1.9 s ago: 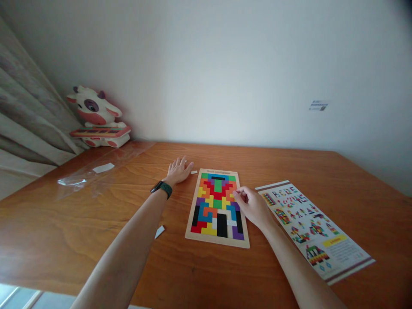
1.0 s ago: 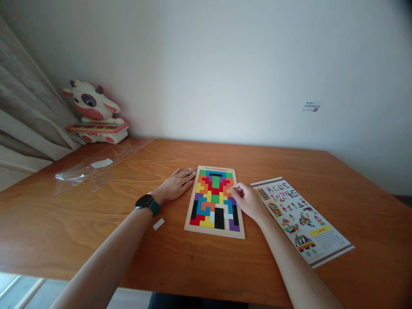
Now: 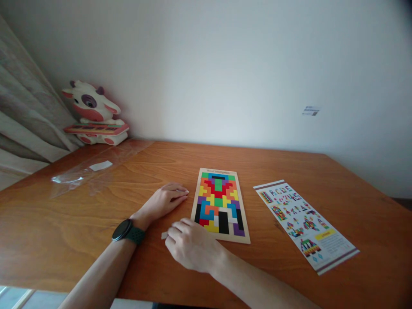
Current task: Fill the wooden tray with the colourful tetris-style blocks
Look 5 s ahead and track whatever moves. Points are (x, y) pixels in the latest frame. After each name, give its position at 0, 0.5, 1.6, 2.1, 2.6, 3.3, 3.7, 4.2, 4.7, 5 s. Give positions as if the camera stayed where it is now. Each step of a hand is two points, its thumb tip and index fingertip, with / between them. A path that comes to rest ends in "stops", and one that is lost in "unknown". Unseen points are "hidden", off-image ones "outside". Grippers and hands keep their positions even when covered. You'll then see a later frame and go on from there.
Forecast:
white rectangular block: (165, 235) (166, 241) (167, 246) (219, 200) (222, 209) stops
left hand: (185, 197)/(190, 196) (191, 186)/(189, 185) (192, 187)/(189, 188) (191, 186)/(190, 189) (190, 185)/(189, 189) (198, 190)/(196, 193) (205, 191)/(204, 193) (211, 203)/(210, 205) (214, 197)/(211, 201) (222, 202)/(220, 202)
right hand: (166, 243)/(169, 244) (171, 241)/(168, 237) (171, 243)/(165, 242) (223, 201)/(219, 199) (226, 208)/(222, 209) (227, 210)/(218, 211) (226, 210)/(221, 209) (230, 211)/(224, 212) (230, 209)/(221, 206) (224, 205)/(220, 205)

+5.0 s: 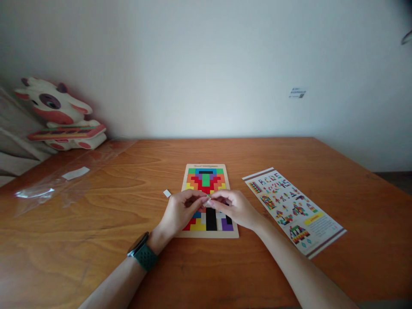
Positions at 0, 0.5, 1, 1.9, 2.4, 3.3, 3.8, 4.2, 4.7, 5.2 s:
white rectangular block: (208, 203) (221, 209) (219, 219) (217, 225) (219, 223) stops
small white block: (167, 193) (167, 193) (167, 193) (167, 193) (167, 193) (165, 192) (176, 196) (187, 199) (203, 204) (202, 209)
left hand: (207, 199)/(206, 199) (211, 219)/(219, 212) (211, 221)/(218, 217) (210, 221)/(217, 218) (210, 220)/(217, 216) (172, 188)/(163, 191) (172, 189)/(166, 193) (168, 189)/(167, 194) (198, 206)/(203, 202) (201, 213)/(207, 206)
right hand: (208, 202)/(206, 202) (219, 208)/(220, 205) (215, 222)/(221, 221) (211, 224)/(220, 220) (212, 218)/(220, 216) (226, 185)/(225, 187) (235, 176)/(235, 182) (237, 176)/(237, 182) (206, 209)/(204, 207) (205, 211)/(204, 211)

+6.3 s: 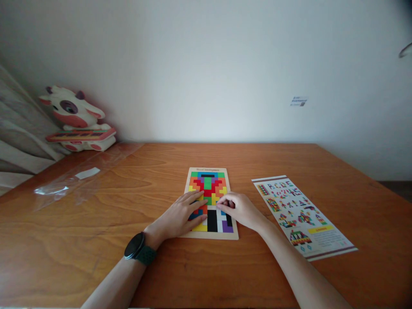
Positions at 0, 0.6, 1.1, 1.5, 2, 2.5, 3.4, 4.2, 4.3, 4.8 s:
wooden puzzle tray: (208, 201) (208, 201) (208, 201) (208, 201) (208, 201) (208, 201) (210, 197) (214, 200) stops
printed instruction sheet: (297, 215) (297, 215) (306, 213) (317, 199) stops
bunch of colourful blocks: (208, 199) (208, 199) (208, 199) (208, 199) (208, 199) (208, 199) (210, 197) (214, 199) stops
left hand: (205, 217)/(209, 202) (202, 208)/(205, 199) (195, 201)/(198, 193) (190, 196)/(195, 190) (186, 192)/(189, 186) (182, 188)/(182, 181) (186, 188)/(182, 180) (193, 191)/(191, 184) (193, 191)/(191, 185) (195, 193)/(193, 187)
right hand: (218, 204)/(217, 207) (221, 196)/(220, 195) (249, 181)/(251, 185) (265, 176)/(265, 181) (231, 187)/(228, 185) (239, 182)/(235, 181) (232, 184)/(225, 184) (229, 188)/(227, 186) stops

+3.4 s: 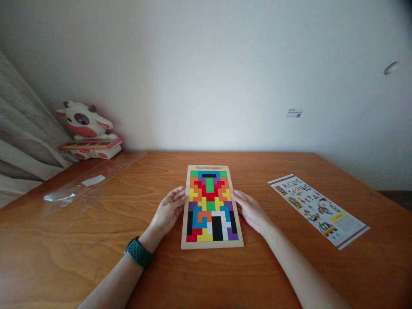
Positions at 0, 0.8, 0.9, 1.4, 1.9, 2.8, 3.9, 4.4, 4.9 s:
wooden puzzle tray: (210, 205) (215, 209) (215, 209) (217, 209) (214, 207) (220, 200) (221, 195) (224, 193) (219, 193)
bunch of colourful blocks: (210, 205) (214, 208) (215, 208) (216, 208) (213, 206) (219, 199) (221, 194) (223, 192) (218, 191)
left hand: (187, 196)/(184, 188) (194, 199)/(192, 192) (194, 199)/(192, 193) (196, 201)/(194, 195) (201, 204)/(201, 191) (202, 213)/(203, 195) (205, 220)/(209, 195) (202, 211)/(207, 194) (189, 195)/(200, 190)
right hand: (231, 193)/(225, 192) (228, 196)/(227, 194) (228, 195)/(227, 194) (230, 193)/(229, 195) (231, 192)/(224, 193) (251, 185)/(223, 190) (242, 214)/(223, 192) (238, 199)/(233, 185) (227, 199)/(227, 174)

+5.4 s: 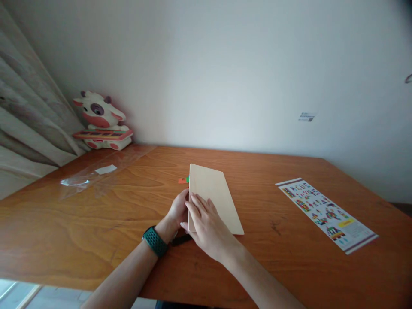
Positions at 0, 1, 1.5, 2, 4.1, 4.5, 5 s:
wooden puzzle tray: (212, 199) (257, 189) (224, 199) (234, 202) stops
bunch of colourful blocks: (185, 181) (206, 203) (189, 209) (185, 209) stops
purple block: hidden (202, 248) (202, 248) (202, 248) (202, 248) (200, 240) (197, 220)
left hand: (198, 189)/(201, 193) (220, 233)/(224, 212) (192, 190)/(188, 183) (188, 188)/(187, 184) (187, 187)/(188, 181) (189, 189)/(191, 184) (196, 195)/(193, 184)
right hand: (184, 222)/(184, 202) (279, 190)/(280, 182) (245, 206)/(246, 198) (254, 212)/(258, 201) (189, 292)/(190, 287) (192, 302)/(188, 258) (203, 227)/(200, 208)

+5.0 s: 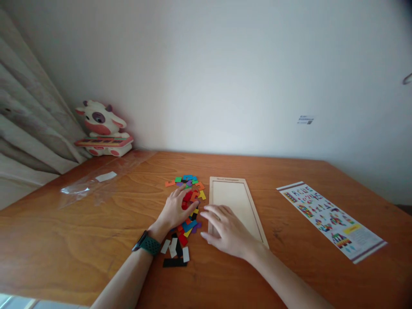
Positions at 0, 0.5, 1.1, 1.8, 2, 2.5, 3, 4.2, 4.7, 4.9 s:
orange U-shaped block: hidden (188, 192) (192, 192) (220, 207) (224, 208) (221, 219) (217, 230) (218, 236) stops
left hand: (196, 201)/(193, 191) (195, 194)/(194, 193) (199, 196)/(197, 192) (213, 203)/(214, 201) (211, 203)/(214, 202) (212, 207)/(214, 207) (211, 208)/(215, 207) (197, 198)/(201, 191) (197, 199)/(202, 195) (196, 196)/(197, 199)
right hand: (203, 236)/(200, 216) (209, 233)/(212, 206) (216, 219)/(214, 207) (224, 208)/(221, 205) (226, 207)/(224, 201) (218, 221)/(217, 215) (213, 234)/(211, 226) (223, 218)/(217, 219) (222, 221)/(216, 223) (224, 216)/(219, 217)

